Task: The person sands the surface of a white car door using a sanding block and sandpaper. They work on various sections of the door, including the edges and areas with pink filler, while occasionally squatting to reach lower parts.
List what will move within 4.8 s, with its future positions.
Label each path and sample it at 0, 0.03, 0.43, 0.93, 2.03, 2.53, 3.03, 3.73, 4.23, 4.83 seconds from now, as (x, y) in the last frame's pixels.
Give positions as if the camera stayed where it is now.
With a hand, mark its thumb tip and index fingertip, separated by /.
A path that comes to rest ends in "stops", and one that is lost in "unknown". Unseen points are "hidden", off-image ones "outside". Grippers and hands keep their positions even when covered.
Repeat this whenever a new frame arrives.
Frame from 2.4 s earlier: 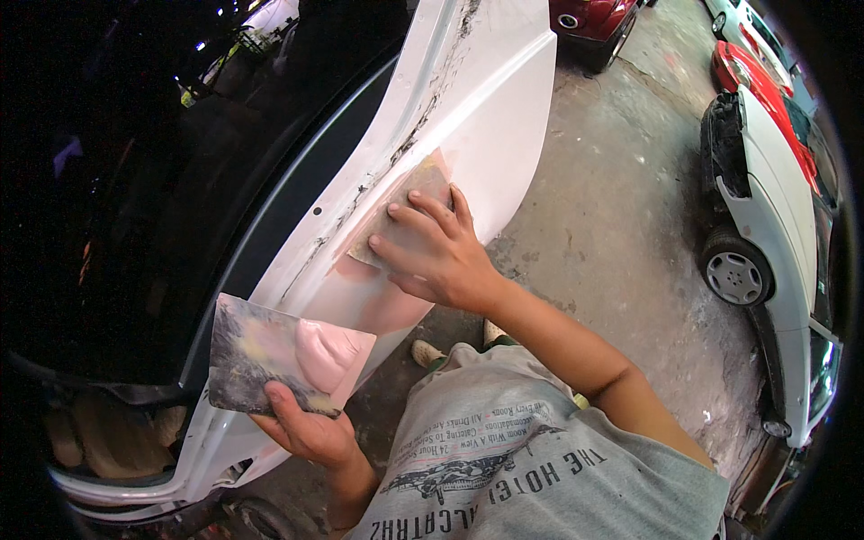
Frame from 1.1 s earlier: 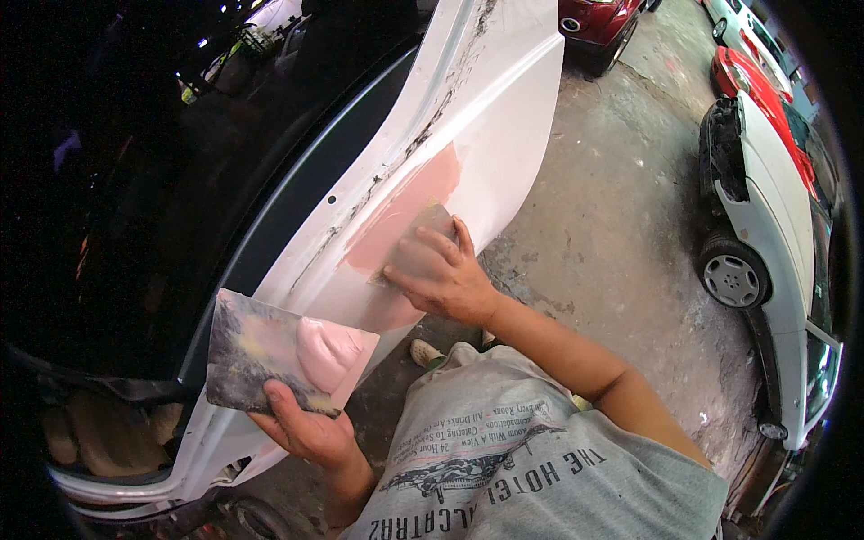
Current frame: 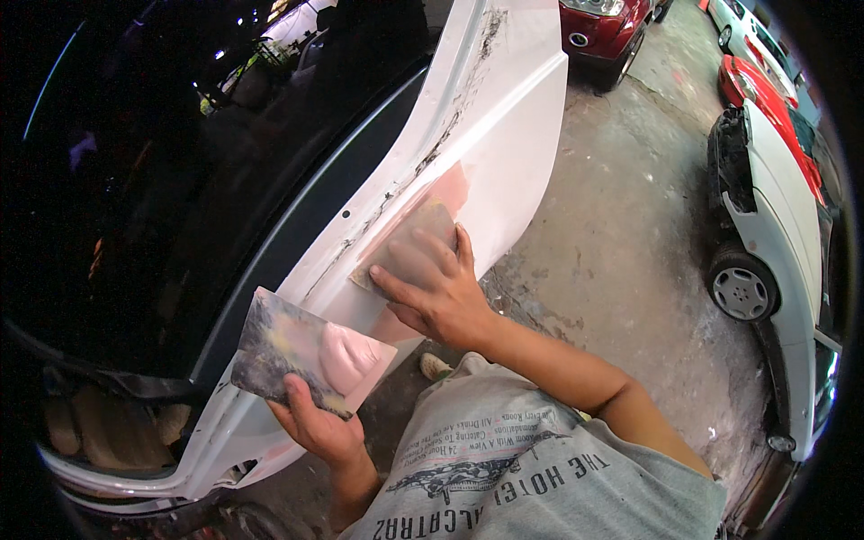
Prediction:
metal plate with a blob of pink filler: (311, 354) (311, 354) (307, 352) (419, 317) (332, 359) (313, 375) (370, 353) (487, 454) (514, 517) (430, 523)
flat grey filler spreader: (405, 247) (405, 247) (441, 269) (584, 257) (496, 210) (400, 320) (493, 332) (542, 446) (518, 532) (513, 505)
left hand: (285, 378)/(268, 349) (285, 377)/(267, 348) (283, 373)/(265, 348) (388, 318)/(392, 294) (294, 374)/(295, 337) (275, 389)/(278, 357) (334, 359)/(347, 326) (472, 453)/(480, 432) (495, 529)/(504, 505) (407, 520)/(422, 505)
right hand: (403, 306)/(375, 277) (403, 306)/(376, 278) (443, 311)/(419, 292) (616, 275)/(591, 238) (505, 203)/(495, 194) (407, 309)/(400, 294) (493, 360)/(503, 321) (536, 470)/(520, 456) outside (520, 511)/(507, 498)

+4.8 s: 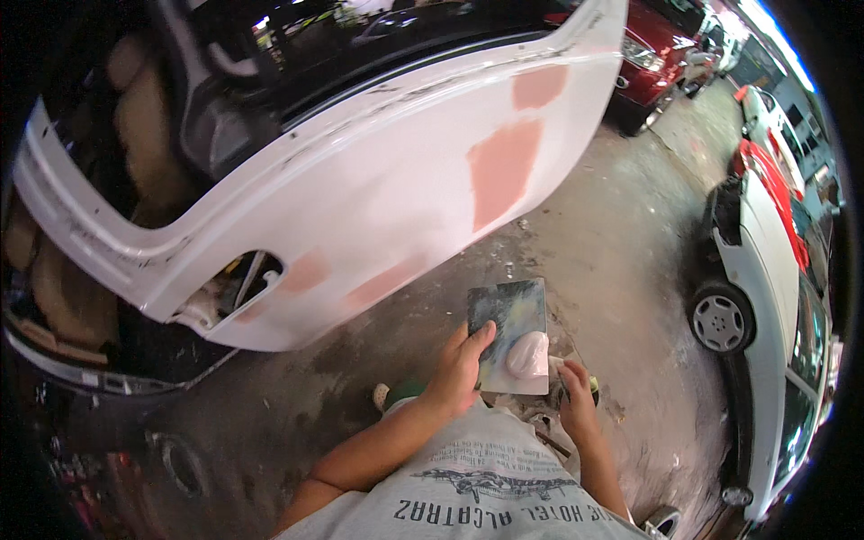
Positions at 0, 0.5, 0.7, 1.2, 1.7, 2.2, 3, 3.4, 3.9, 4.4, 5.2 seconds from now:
metal plate with a blob of pink filler: (509, 337) (336, 414) (261, 434) (176, 407) (165, 394) (293, 392) (336, 378) stops
flat grey filler spreader: (559, 382) (463, 362) (379, 400) (216, 467) (237, 433) (366, 354) (313, 288) (307, 282) (324, 287) (314, 274) (309, 264)
left hand: (486, 325)/(498, 317) (310, 413)/(332, 402) (243, 432)/(255, 416) (161, 417)/(164, 395) (154, 410)/(151, 387) (278, 387)/(288, 377) (328, 372)/(335, 370) stops
right hand: (561, 399)/(557, 365) (472, 371)/(471, 353) (399, 408)/(390, 385) (228, 505)/(220, 456) (244, 469)/(226, 441) (397, 362)/(377, 339) (315, 301)/(304, 289) (308, 296)/(295, 285) (320, 303)/(311, 290) (312, 292)/(304, 277) (311, 279)/(301, 263)

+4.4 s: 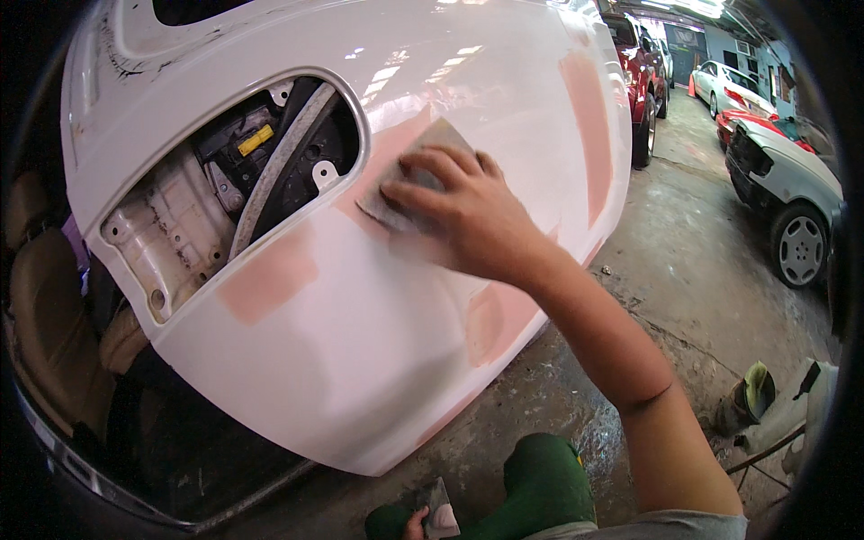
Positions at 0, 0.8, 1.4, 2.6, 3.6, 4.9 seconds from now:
metal plate with a blob of pink filler: (440, 512) (439, 511) (442, 512) (378, 426) (313, 409) (332, 455)
flat grey filler spreader: (419, 180) (410, 147) (425, 163) (477, 319) (448, 403) (410, 220)
left hand: (425, 508)/(440, 502) (424, 506)/(439, 501) (426, 507)/(441, 503) (354, 438)/(350, 409) (302, 437)/(277, 419) (313, 466)/(294, 447)
right hand: (410, 242)/(397, 194) (411, 200)/(394, 150) (428, 212)/(409, 157) (481, 378)/(463, 311) (465, 462)/(423, 430) (407, 282)/(385, 244)

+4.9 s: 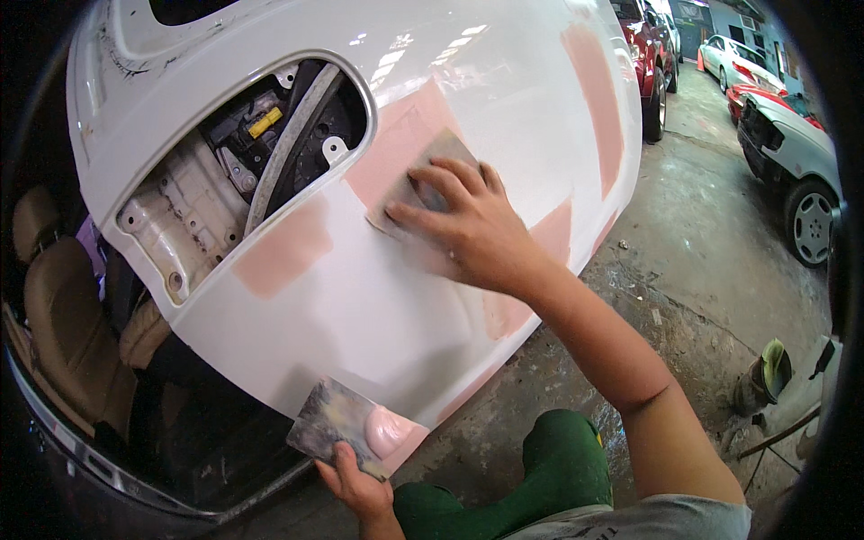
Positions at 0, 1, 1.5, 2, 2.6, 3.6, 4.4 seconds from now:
metal plate with a blob of pink filler: (354, 431) (374, 439) (372, 445) (375, 443) (386, 442) (447, 351) (409, 428)
flat grey filler spreader: (425, 189) (403, 173) (444, 169) (420, 130) (433, 177) (529, 386) (431, 92)
left hand: (335, 442)/(316, 424) (356, 454)/(335, 433) (353, 457)/(332, 440) (355, 457)/(336, 437) (369, 456)/(349, 435) (425, 358)/(426, 338) (380, 440)/(377, 409)
right hand: (425, 250)/(401, 213) (394, 238)/(372, 193) (444, 219)/(425, 170) (417, 174)/(403, 130) (432, 243)/(414, 200) (552, 438)/(511, 380) (446, 117)/(438, 76)

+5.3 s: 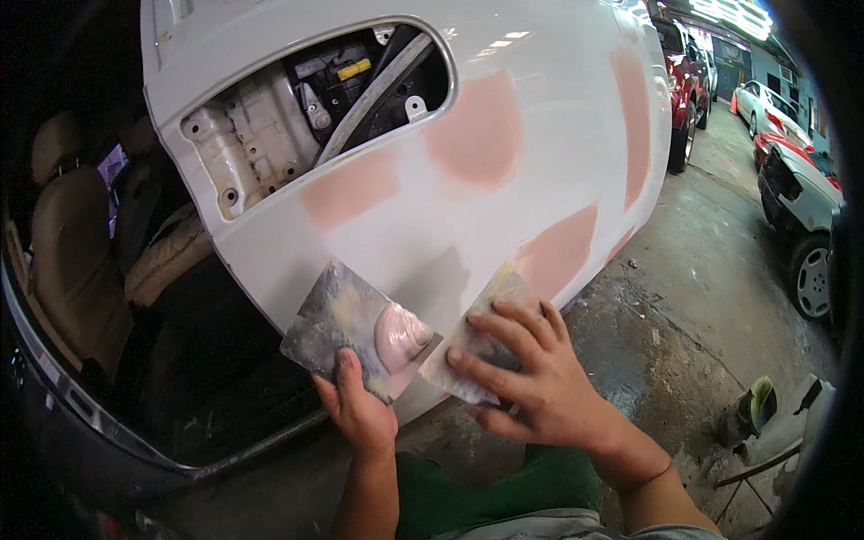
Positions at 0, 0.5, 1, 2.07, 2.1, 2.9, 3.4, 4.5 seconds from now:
metal plate with a blob of pink filler: (358, 333) (290, 373) (439, 474) (435, 482) (434, 482) (435, 483) (437, 484) (460, 390)
flat grey filler spreader: (483, 337) (455, 338) (372, 188) (370, 187) (369, 187) (384, 202) (375, 238) (560, 388)
left hand: (339, 350)/(317, 332) (280, 400)/(255, 385) (424, 470)/(430, 463) (422, 477)/(432, 472) (422, 478)/(432, 473) (421, 479)/(432, 475) (420, 480)/(430, 476) (444, 398)/(437, 378)
right hand: (485, 410)/(458, 354) (449, 397)/(424, 350) (355, 247)/(345, 199) (350, 245)/(340, 193) (350, 244)/(339, 193) (363, 263)/(354, 212) (364, 295)/(347, 249) (557, 417)/(538, 398)

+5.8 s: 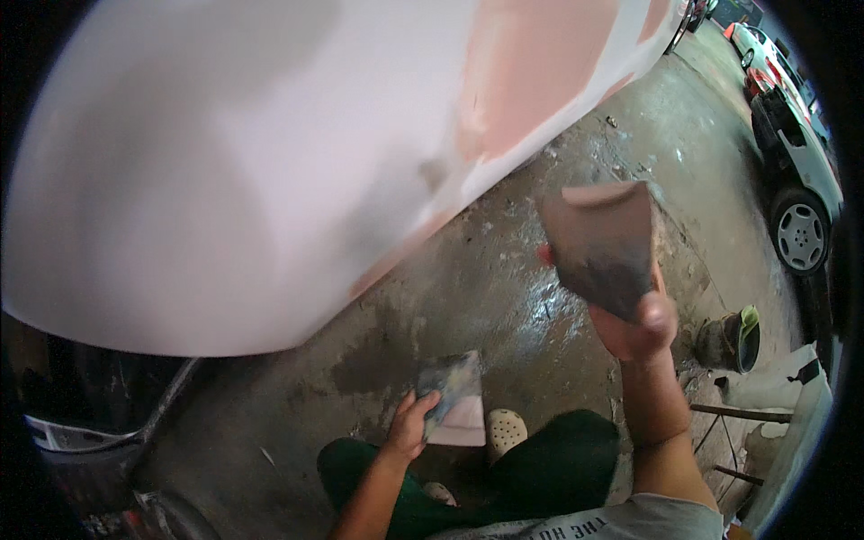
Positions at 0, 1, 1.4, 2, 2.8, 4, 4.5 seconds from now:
metal plate with a blob of pink filler: (452, 398) (424, 447) stops
flat grey filler spreader: (601, 247) (394, 276) (391, 267) (392, 279) (404, 277) (434, 245) (438, 239)
left hand: (431, 395)/(437, 386) (412, 443)/(417, 440) (410, 449)/(413, 442) (413, 444)/(419, 443) stops
right hand: (637, 308)/(597, 206) (387, 319)/(367, 298) (382, 308)/(364, 291) (385, 325)/(366, 305) (398, 317)/(381, 295) (425, 284)/(416, 253) (425, 271)/(418, 249)

